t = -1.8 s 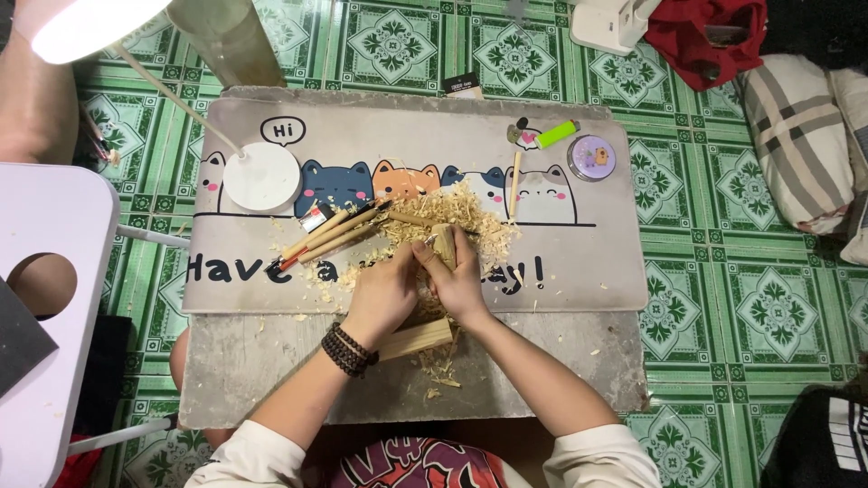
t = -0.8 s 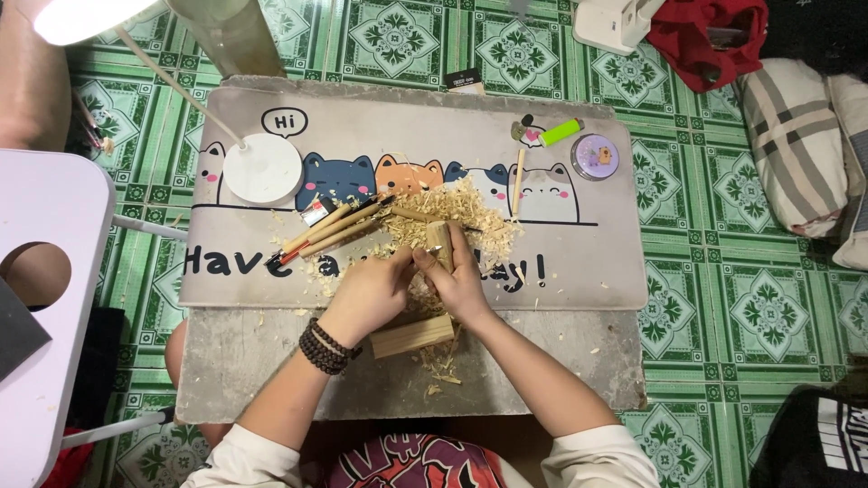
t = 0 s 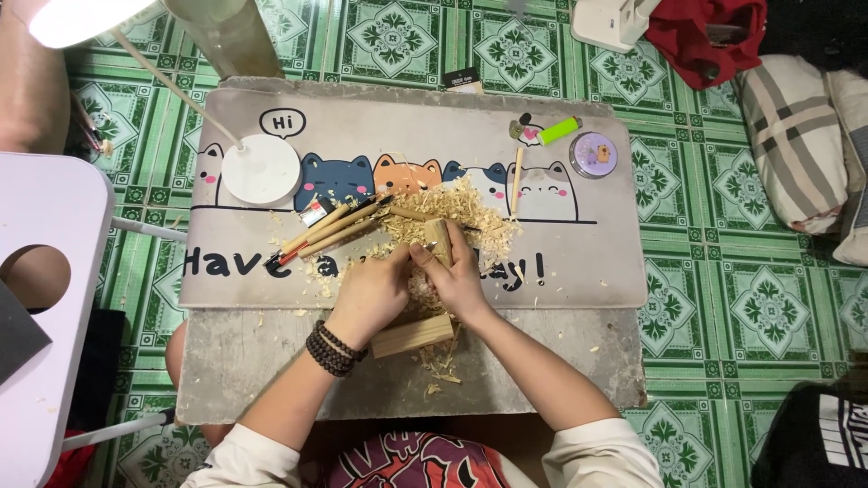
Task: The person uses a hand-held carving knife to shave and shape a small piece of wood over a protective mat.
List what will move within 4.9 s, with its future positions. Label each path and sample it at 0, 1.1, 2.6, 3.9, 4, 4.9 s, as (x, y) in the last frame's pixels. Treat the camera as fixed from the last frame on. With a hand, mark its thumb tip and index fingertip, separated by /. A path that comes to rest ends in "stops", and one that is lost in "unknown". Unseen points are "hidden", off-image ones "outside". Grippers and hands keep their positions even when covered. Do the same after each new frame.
left hand: (401, 270)/(403, 273) (402, 248)/(402, 252) (404, 272)/(400, 273) (410, 273)/(404, 274) stops
right hand: (413, 241)/(427, 228) (426, 243)/(430, 239) (417, 255)/(433, 232) (423, 246)/(436, 222) stops

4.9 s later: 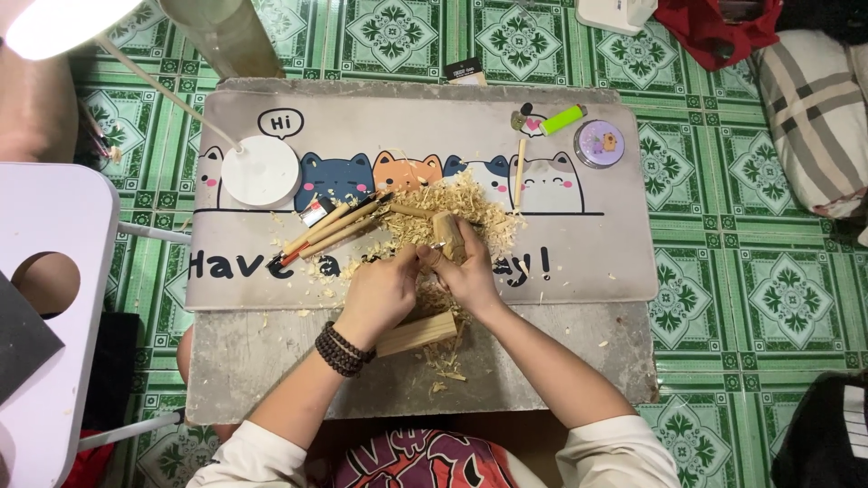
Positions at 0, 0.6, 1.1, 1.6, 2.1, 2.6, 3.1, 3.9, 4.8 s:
left hand: (409, 270)/(412, 271) (422, 261)/(420, 262) (426, 261)/(421, 264) (427, 270)/(417, 270) (418, 274)/(413, 275) (413, 276)/(415, 277) (417, 280)/(417, 279) (425, 266)/(425, 265) (422, 273)/(416, 274)
right hand: (427, 234)/(443, 214) (426, 236)/(444, 221) (429, 230)/(437, 241) (436, 244)/(444, 226) (432, 249)/(440, 229) (428, 250)/(441, 229) (425, 250)/(437, 226) (433, 239)/(444, 244) (428, 252)/(437, 235)

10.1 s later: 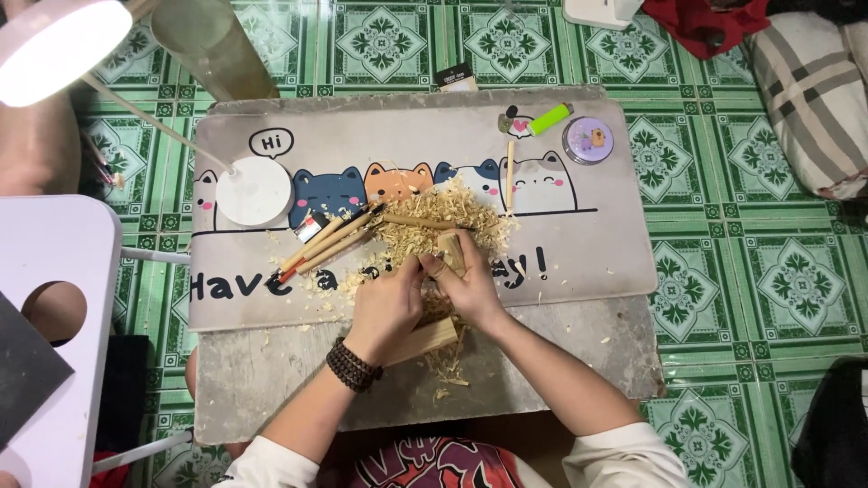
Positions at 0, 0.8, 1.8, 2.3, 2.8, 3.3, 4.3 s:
right hand: (426, 250)/(437, 234) (428, 248)/(436, 232) (425, 244)/(433, 249) (426, 253)/(436, 238) (427, 248)/(435, 252) (429, 249)/(439, 243) (428, 247)/(435, 243)

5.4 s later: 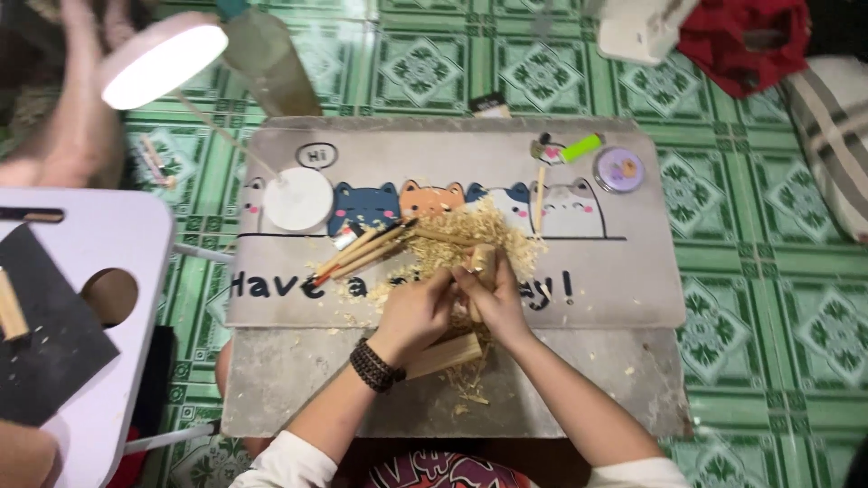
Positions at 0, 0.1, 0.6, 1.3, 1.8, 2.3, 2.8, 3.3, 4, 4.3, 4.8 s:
carving knife: (454, 277) (455, 277) (447, 272) (452, 277) (454, 280) (450, 281) (450, 278) (453, 280) (450, 278) (451, 278) (437, 268)
left hand: (454, 291)/(444, 294) (455, 295)/(443, 295) (444, 290)/(440, 289) (454, 287)/(438, 297) (454, 290)/(437, 300) (448, 291)/(438, 295) (451, 288)/(443, 292) (458, 291)/(447, 302) (455, 286)/(446, 297) (455, 283)/(443, 296) (443, 272)/(435, 290)
right hand: (455, 266)/(467, 251) (459, 267)/(469, 253) (451, 264)/(467, 280) (458, 268)/(465, 249) (447, 280)/(460, 266) (452, 266)/(461, 275) (456, 260)/(462, 273) (455, 274)/(464, 261) (458, 266)/(466, 290) (459, 262)/(469, 293) (471, 258)/(466, 294)

